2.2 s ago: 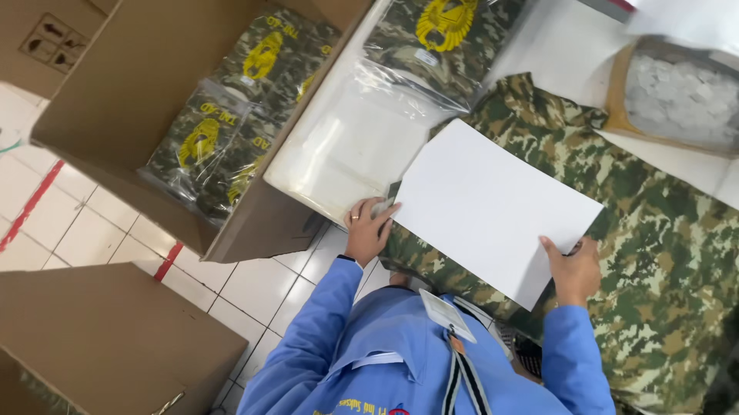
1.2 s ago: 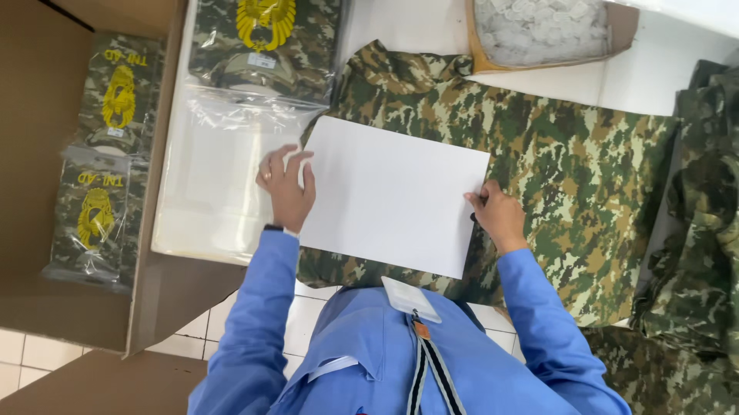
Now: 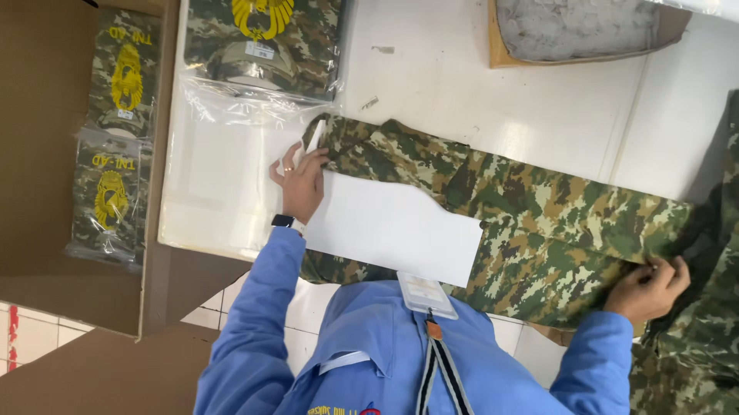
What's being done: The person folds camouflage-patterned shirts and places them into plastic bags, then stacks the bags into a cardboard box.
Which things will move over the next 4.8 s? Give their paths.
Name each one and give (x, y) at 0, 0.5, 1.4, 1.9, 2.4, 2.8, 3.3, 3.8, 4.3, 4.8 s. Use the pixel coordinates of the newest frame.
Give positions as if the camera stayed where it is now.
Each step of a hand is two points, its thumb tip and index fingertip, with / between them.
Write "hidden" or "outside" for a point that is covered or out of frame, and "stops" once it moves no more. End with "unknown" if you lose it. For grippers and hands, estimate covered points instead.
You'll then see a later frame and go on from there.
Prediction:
camouflage shirt: (497, 225) (465, 218) (496, 214) (494, 223) (470, 204) (475, 227) (477, 219) (475, 235) (471, 244) (480, 207)
left hand: (312, 183)/(330, 169) (324, 177)/(327, 172) (319, 143)/(305, 126) (336, 218)/(324, 189) (327, 189)/(315, 172) (323, 193)/(311, 166) (248, 251)/(230, 250) (328, 318)/(327, 308) (304, 321)/(314, 324) (324, 216)/(330, 216)
right hand: (659, 274)/(654, 268) (442, 164)/(458, 133) (408, 202)/(398, 183) (392, 261)/(384, 240) (461, 238)/(456, 218) (607, 234)/(627, 215) (607, 358)/(628, 372) (591, 368)/(591, 362) (631, 390)/(636, 390) (640, 292)/(656, 287)

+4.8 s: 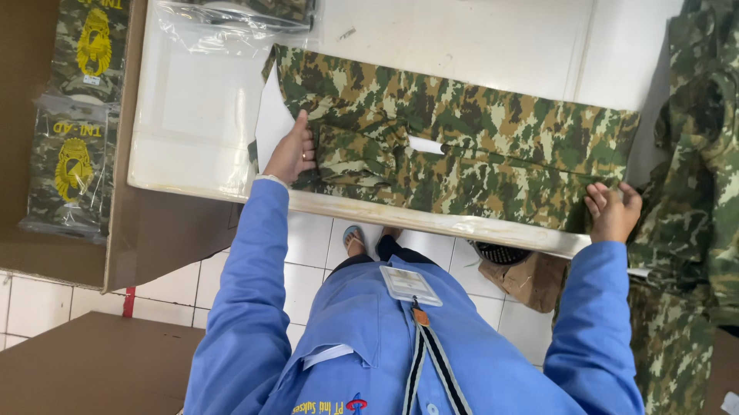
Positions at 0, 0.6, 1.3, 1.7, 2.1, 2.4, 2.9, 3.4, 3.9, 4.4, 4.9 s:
camouflage shirt: (456, 144) (445, 144) (442, 132) (440, 129) (430, 134) (441, 129) (445, 122) (413, 134) (406, 110) (410, 109) (414, 113)
white paper sheet: (273, 121) (273, 121) (273, 121) (269, 91) (269, 91) (271, 92) (269, 89) (268, 90) stops
small clear plastic clip: hidden hidden hidden hidden hidden hidden hidden (302, 77) (271, 117) (262, 114) (274, 120)
left hand: (305, 116)/(311, 139) (284, 169)/(274, 161) (277, 122)/(269, 122) (292, 118)/(282, 110) (287, 129)/(272, 120) (290, 128)/(274, 121) (293, 126)/(276, 121) (290, 129)/(275, 123) (287, 130)/(273, 125) stops
right hand: (608, 196)/(622, 192) (366, 79)/(364, 66) (314, 103)/(306, 90) (300, 122)/(304, 115) (301, 116)/(304, 111) outside outside (314, 81)/(302, 69) (284, 110)/(282, 116) (277, 113)/(274, 116) (298, 130)/(285, 123)

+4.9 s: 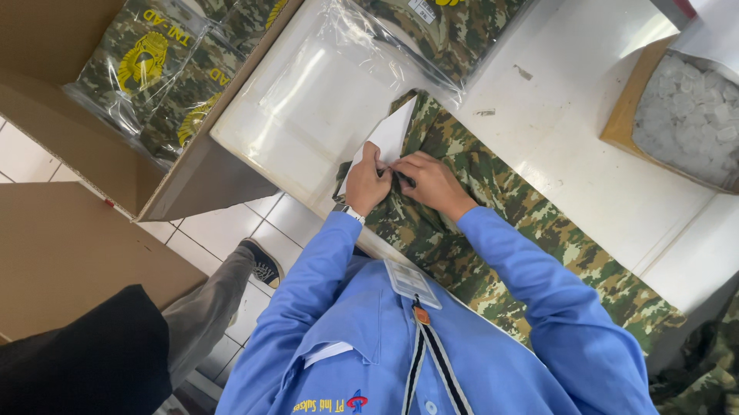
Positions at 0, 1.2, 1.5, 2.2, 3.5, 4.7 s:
camouflage shirt: (502, 213) (504, 245) (505, 236) (425, 192) (425, 217) (505, 214)
white paper sheet: (390, 135) (383, 149) (383, 149) (372, 136) (399, 133) (453, 291)
small clear plastic clip: (388, 168) (406, 170) (406, 170) hidden hidden hidden
left hand: (391, 178)/(380, 168) (505, 271)/(502, 246) (503, 268)/(510, 251) (358, 197)/(339, 191) (352, 173)/(339, 168) (416, 258)/(428, 260)
right hand: (403, 188)/(396, 176) (625, 374)/(637, 354) (624, 325)/(646, 326) (486, 177)/(495, 170) (447, 145)/(462, 133) (512, 329)/(503, 315)

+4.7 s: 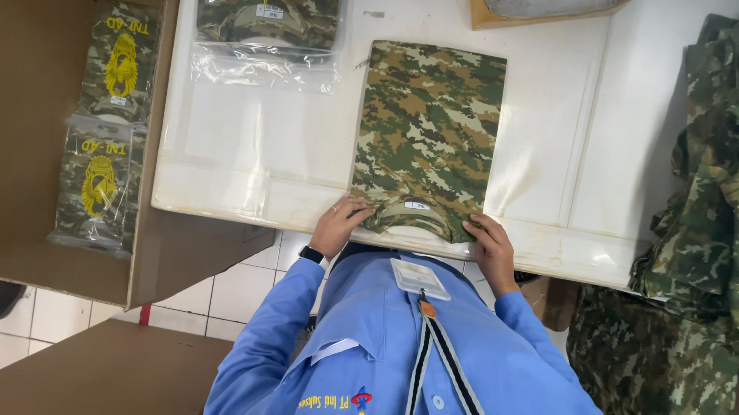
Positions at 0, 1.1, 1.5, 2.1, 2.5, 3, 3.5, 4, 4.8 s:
clear plastic bag with yellow emblem: hidden outside outside (441, 182) (424, 164) (423, 158) (388, 145) (400, 143) (336, 8)
left hand: (362, 220)/(375, 217) (295, 190)/(301, 176) (290, 182)/(295, 168) (364, 166)/(366, 139) (316, 152)/(310, 134) (310, 154)/(301, 131) (429, 168)/(425, 177) (404, 153)/(411, 160) (404, 134)/(443, 119)
right hand: (483, 239)/(464, 230) outside outside (366, 206)/(377, 197) (504, 213)/(531, 217) (523, 197)/(530, 193) (433, 177)/(438, 168) (463, 163)/(463, 167) (299, 69)/(323, 6)

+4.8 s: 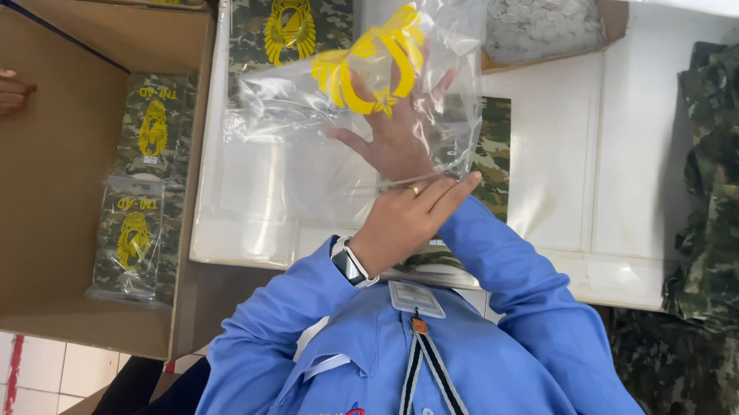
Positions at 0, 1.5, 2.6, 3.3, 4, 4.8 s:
camouflage shirt: (473, 167) (523, 263) (527, 234) (510, 223) (440, 236) (437, 214)
clear plastic bag with yellow emblem: (369, 92) (421, 104) (437, 109) (427, 107) (429, 99) (439, 187)
left hand: (436, 192)/(472, 180) (467, 177)/(473, 168) (412, 205)/(404, 202) (414, 213)/(411, 211) (374, 181)/(364, 173) (364, 276)/(361, 278)
right hand: (335, 139)/(356, 89) (538, 228)/(539, 212) (448, 237)/(452, 211) (438, 208)/(441, 197) (473, 199)/(501, 173) (497, 304)/(504, 300)

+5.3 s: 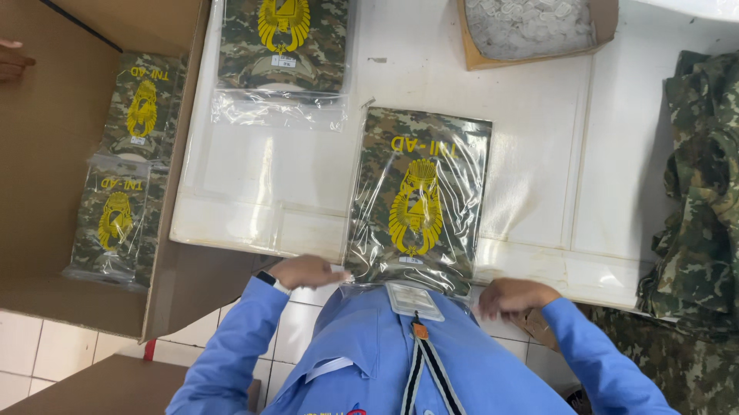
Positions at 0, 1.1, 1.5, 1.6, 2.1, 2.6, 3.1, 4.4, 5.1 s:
camouflage shirt: (419, 198) (288, 25) (292, 34) (292, 34) (292, 34) (292, 34) (292, 34) hidden hidden
clear plastic bag with yellow emblem: (417, 205) (287, 29) (289, 51) stops
camouflage shirt: hidden hidden hidden hidden hidden hidden outside outside (689, 407)
left hand: (344, 276)/(334, 277) (224, 80)/(217, 77) (211, 98)/(188, 83) (222, 119)/(198, 100) (385, 231)/(402, 231) (526, 304)/(538, 308) (580, 325)/(579, 323) (662, 359)/(699, 360) (693, 400)/(659, 363)
right hand: (479, 307)/(481, 313) (332, 48)/(352, 41) (351, 70)/(360, 51) (384, 112)/(384, 91) (535, 304)/(539, 292) (672, 372)/(676, 366) (731, 342)/(710, 329) outside outside

